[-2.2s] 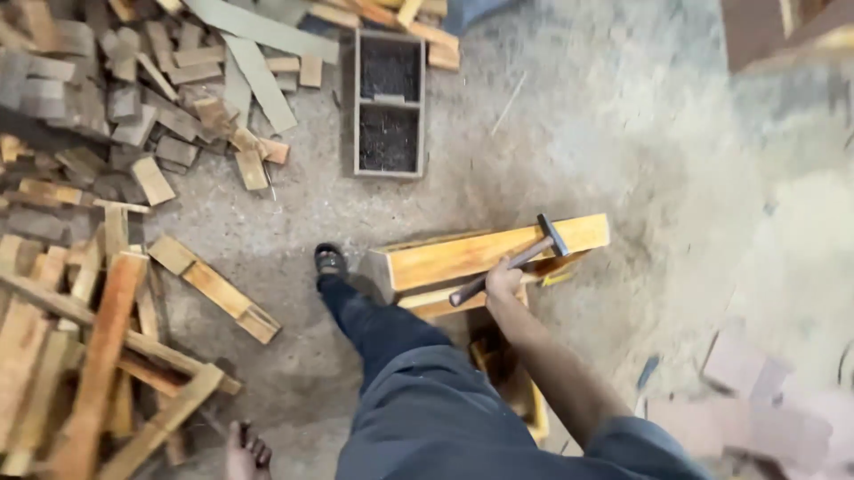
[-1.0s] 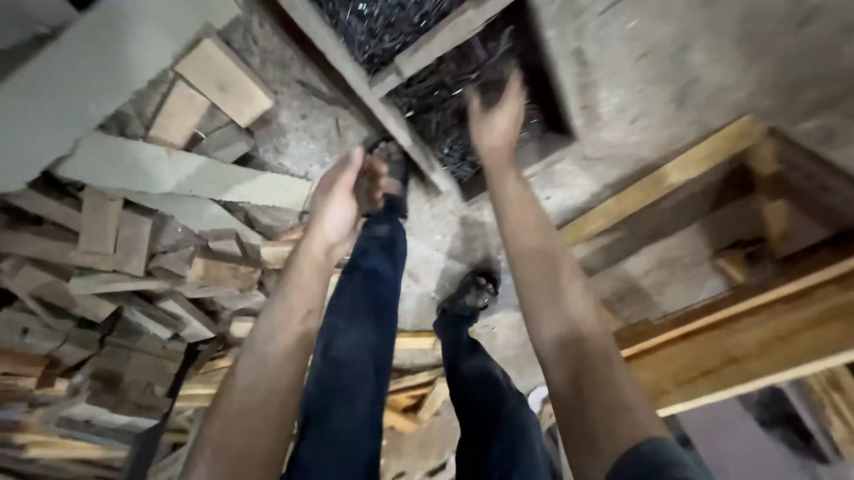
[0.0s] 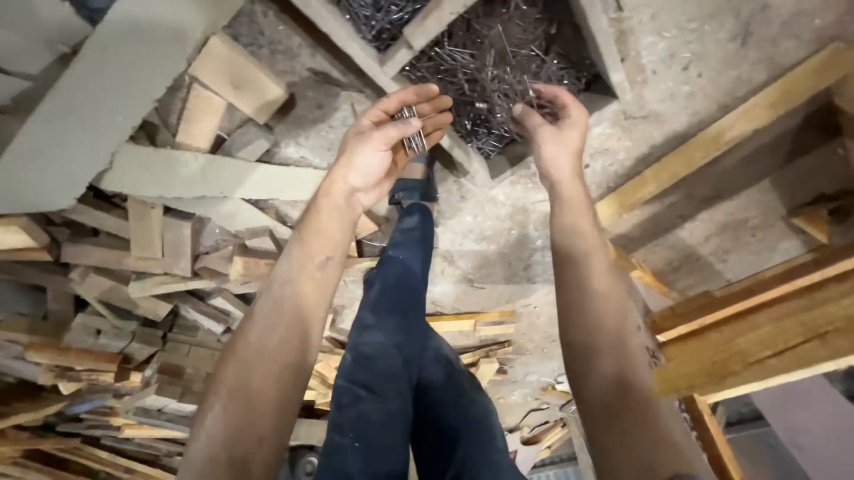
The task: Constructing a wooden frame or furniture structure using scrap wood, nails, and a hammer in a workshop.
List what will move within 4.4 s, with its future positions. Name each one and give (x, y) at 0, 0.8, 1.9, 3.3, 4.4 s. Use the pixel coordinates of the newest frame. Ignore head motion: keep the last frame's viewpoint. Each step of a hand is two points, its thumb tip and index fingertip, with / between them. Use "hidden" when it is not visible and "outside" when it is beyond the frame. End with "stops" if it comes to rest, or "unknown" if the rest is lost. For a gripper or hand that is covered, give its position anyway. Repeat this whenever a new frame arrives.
handful of metal nails: (411, 131) (484, 127) (488, 112) (651, 313) outside
left hand: (417, 121)/(431, 89) (488, 108)/(507, 77) (491, 80)/(503, 102) (669, 273)/(636, 302) outside
right hand: (518, 105)/(527, 87) (492, 133)/(491, 133) (497, 127)/(512, 92) (728, 284)/(697, 270) outside

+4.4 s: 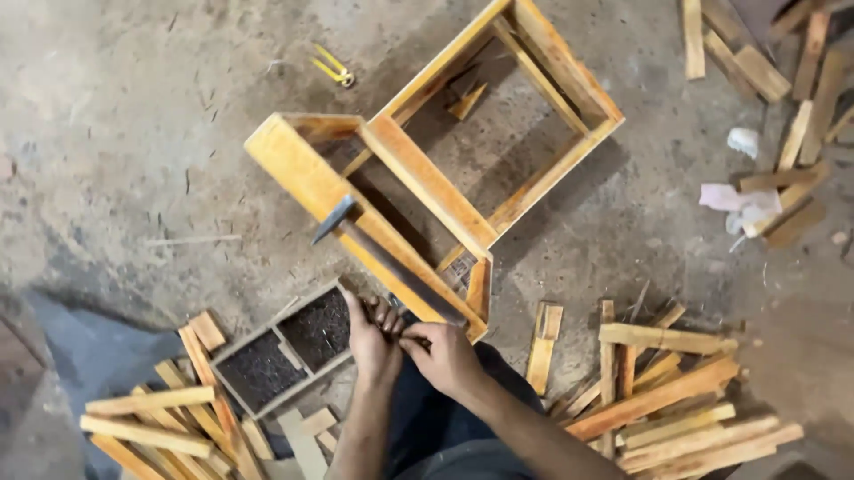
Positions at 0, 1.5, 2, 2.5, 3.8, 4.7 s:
hammer with wooden handle: (387, 260) (530, 189) (513, 184) (474, 198) (481, 193) (484, 191)
handful of metal nails: (391, 329) hidden (471, 192) (457, 206) (458, 198) (455, 191)
short angled wooden brace: (467, 101) (467, 126) (494, 166) (488, 195) (480, 179) (488, 170)
left hand: (348, 294)/(374, 303) (445, 144)/(440, 142) (482, 192)/(480, 194) (463, 210)/(461, 209) (458, 172)/(456, 185) (463, 170)/(463, 182)
right hand: (402, 345)/(401, 335) (512, 210)/(519, 213) (498, 196)/(505, 190) (492, 230)/(489, 223) (462, 203)/(467, 202) (466, 199)/(472, 199)

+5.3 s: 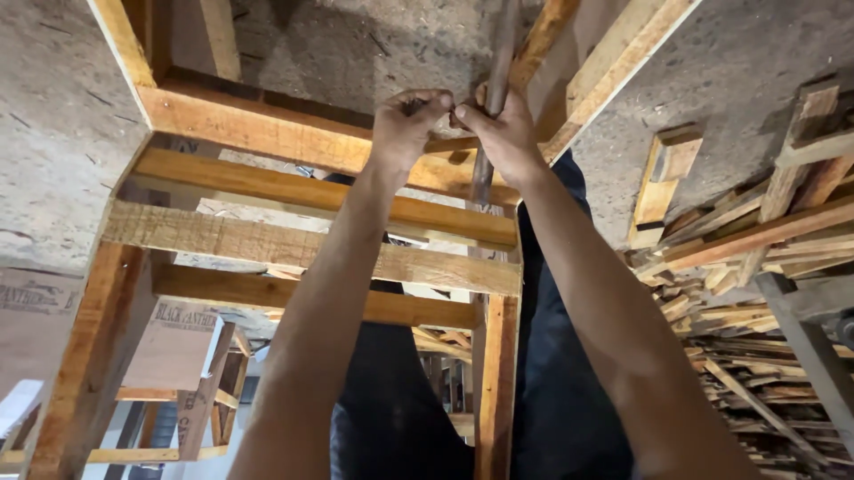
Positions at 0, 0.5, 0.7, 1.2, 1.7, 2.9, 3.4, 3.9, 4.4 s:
hammer with wooden handle: (495, 91) (503, 74) (520, 114) (575, 122) (531, 156) hidden (529, 146) (564, 150) (575, 111)
handful of metal nails: (414, 107) (431, 131) (431, 128) (436, 131) (445, 127) (391, 111) (449, 121) (524, 192) (527, 167)
short angled wooden brace: (460, 144) (470, 129) (459, 122) (422, 113) (411, 125) (394, 149) stops
left hand: (443, 96)/(445, 92) (454, 126)/(449, 122) (456, 129)/(451, 123) (458, 123)/(455, 119) (464, 129)/(461, 126) (407, 113)/(409, 109) (468, 111)/(471, 118) (486, 142)/(506, 152) (545, 179)/(547, 169)
right hand: (461, 103)/(475, 103) (487, 81)/(481, 85) (526, 142)/(518, 156) (565, 138)/(564, 186) (552, 146)/(556, 182) (634, 148)/(613, 146) (514, 189)/(517, 218) (530, 200)/(535, 203) (563, 170)/(568, 178)

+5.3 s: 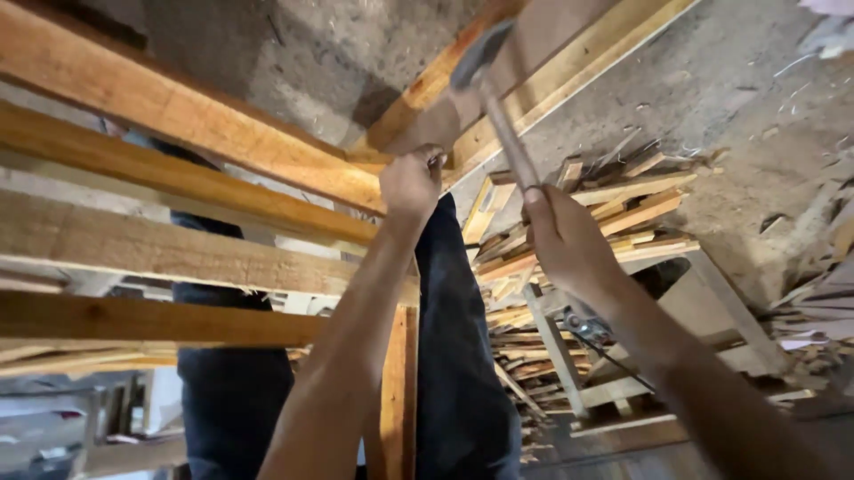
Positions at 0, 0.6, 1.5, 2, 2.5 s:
hammer with wooden handle: (520, 163) (551, 89) (507, 191) (579, 28) (580, 132)
handful of metal nails: (434, 161) (415, 160) (384, 157) (379, 150) (376, 164)
short angled wooden brace: (390, 161) (413, 164) (376, 171) stops
left hand: (437, 153)/(442, 146) (427, 149)/(427, 142) (392, 150)/(387, 150) stops
right hand: (525, 197)/(523, 223) (551, 133)/(537, 173) (506, 180)/(526, 201) (561, 51)/(564, 97) (551, 187)/(528, 208)

